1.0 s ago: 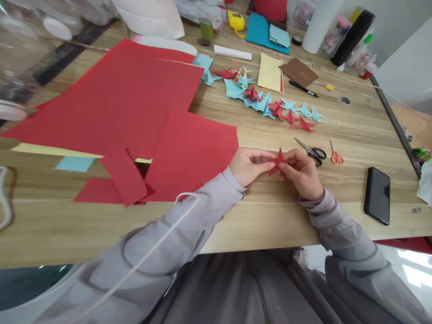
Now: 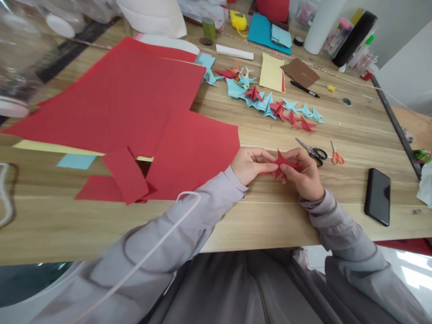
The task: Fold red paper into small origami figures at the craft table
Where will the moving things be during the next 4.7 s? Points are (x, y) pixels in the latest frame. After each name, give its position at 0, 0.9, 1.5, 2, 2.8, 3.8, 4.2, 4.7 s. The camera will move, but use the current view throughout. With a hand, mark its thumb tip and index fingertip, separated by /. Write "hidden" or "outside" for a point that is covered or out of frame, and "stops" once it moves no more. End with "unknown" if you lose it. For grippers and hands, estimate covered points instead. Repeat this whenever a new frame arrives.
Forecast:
left hand: (284, 169)/(276, 163) (287, 167)/(282, 163) (285, 170)/(281, 163) (281, 170)/(280, 168) (277, 167)/(278, 166) (279, 168)/(278, 165) (278, 175)/(278, 162) (280, 167)/(277, 166)
right hand: (279, 166)/(283, 161) (283, 168)/(283, 169) (283, 168)/(279, 163) (281, 169)/(276, 166) (277, 168)/(274, 165) (278, 165)/(278, 168) stops

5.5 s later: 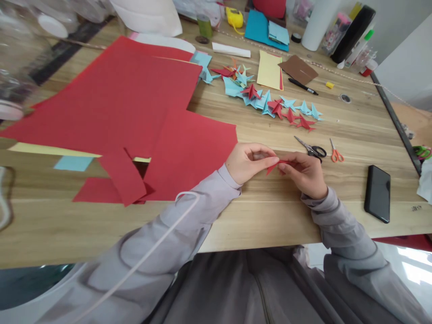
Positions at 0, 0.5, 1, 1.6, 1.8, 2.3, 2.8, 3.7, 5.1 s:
left hand: (283, 161)/(277, 160) (281, 163)/(278, 164) (280, 165)/(279, 166) (277, 161)/(276, 166) (275, 160)/(277, 164) (273, 161)/(277, 165) (274, 160)/(276, 164) (282, 158)/(278, 165) (280, 161)/(278, 164)

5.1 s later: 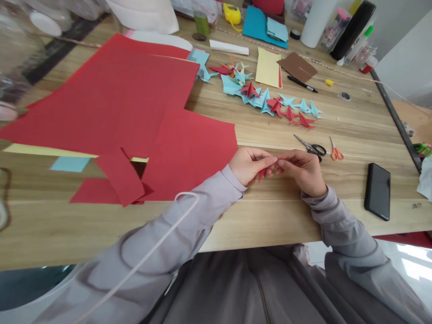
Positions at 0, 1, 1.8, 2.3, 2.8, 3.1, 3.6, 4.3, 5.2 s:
small red origami figure: (269, 167) (272, 160) (275, 161) (277, 161) (277, 159) (278, 161) (277, 160) (274, 156) (273, 157)
left hand: (279, 159)/(277, 163) (274, 160)/(277, 162) (266, 163)/(273, 164) (266, 161)/(272, 164) (266, 160)/(272, 162) (272, 164)/(275, 160) (269, 159)/(272, 160) (269, 156)/(274, 152) (275, 160)/(277, 155)

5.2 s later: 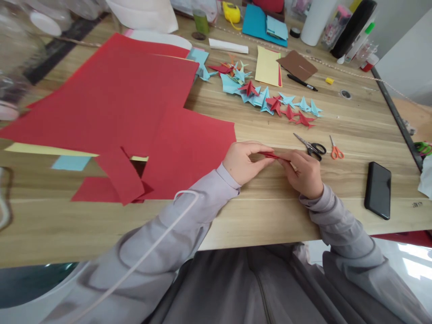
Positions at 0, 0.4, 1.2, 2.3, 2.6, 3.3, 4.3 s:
small red origami figure: (273, 156) (275, 158) (274, 160) (279, 152) (279, 155) (277, 164) (273, 159)
left hand: (275, 158)/(276, 153) (274, 157)/(274, 159) (276, 169)/(278, 160) (281, 160)/(276, 146) (281, 153)/(275, 152) (279, 163)/(275, 166) (274, 159)/(275, 160)
right hand: (282, 160)/(273, 159) (278, 165)/(272, 159) (275, 165)/(272, 169) (281, 157)/(275, 159) (279, 159)/(273, 160) (274, 165)/(271, 166) (278, 161)/(274, 160)

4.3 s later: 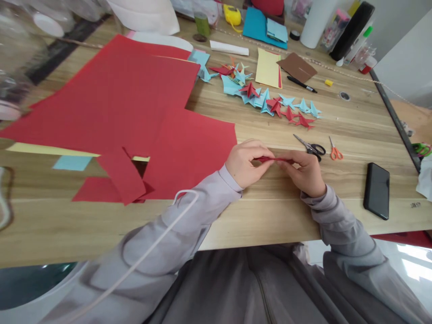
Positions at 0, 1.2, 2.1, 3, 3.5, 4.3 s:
small red origami figure: (273, 159) (275, 161) (278, 163) (276, 160) (276, 162) (266, 165)
left hand: (274, 159)/(275, 161) (272, 158)/(272, 166) (274, 160)/(273, 165) (273, 159)/(273, 162) (272, 161)/(273, 167) (274, 147)/(268, 149)
right hand: (278, 162)/(274, 161) (275, 164)/(272, 163) (277, 163)/(272, 164) (276, 162)/(274, 161) (277, 164)/(274, 167) (268, 168)/(265, 174)

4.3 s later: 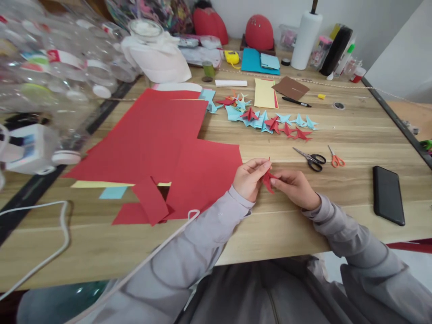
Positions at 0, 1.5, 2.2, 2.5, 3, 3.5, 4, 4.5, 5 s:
small red origami figure: (268, 179) (278, 169) stops
left hand: (273, 163)/(269, 165) (277, 177)/(276, 170) (279, 174)/(274, 170) (278, 172)/(272, 172) (277, 170)/(269, 169) (276, 173)/(272, 171) (277, 171)/(270, 170) (276, 171)/(273, 172) (276, 172)/(274, 173)
right hand: (270, 182)/(269, 187) (282, 174)/(282, 168) (284, 172)/(284, 160) (281, 174)/(283, 159) (283, 172)/(288, 164) (281, 175)/(287, 171) (280, 176)/(282, 176) (288, 165)/(285, 173) (281, 174)/(279, 176)

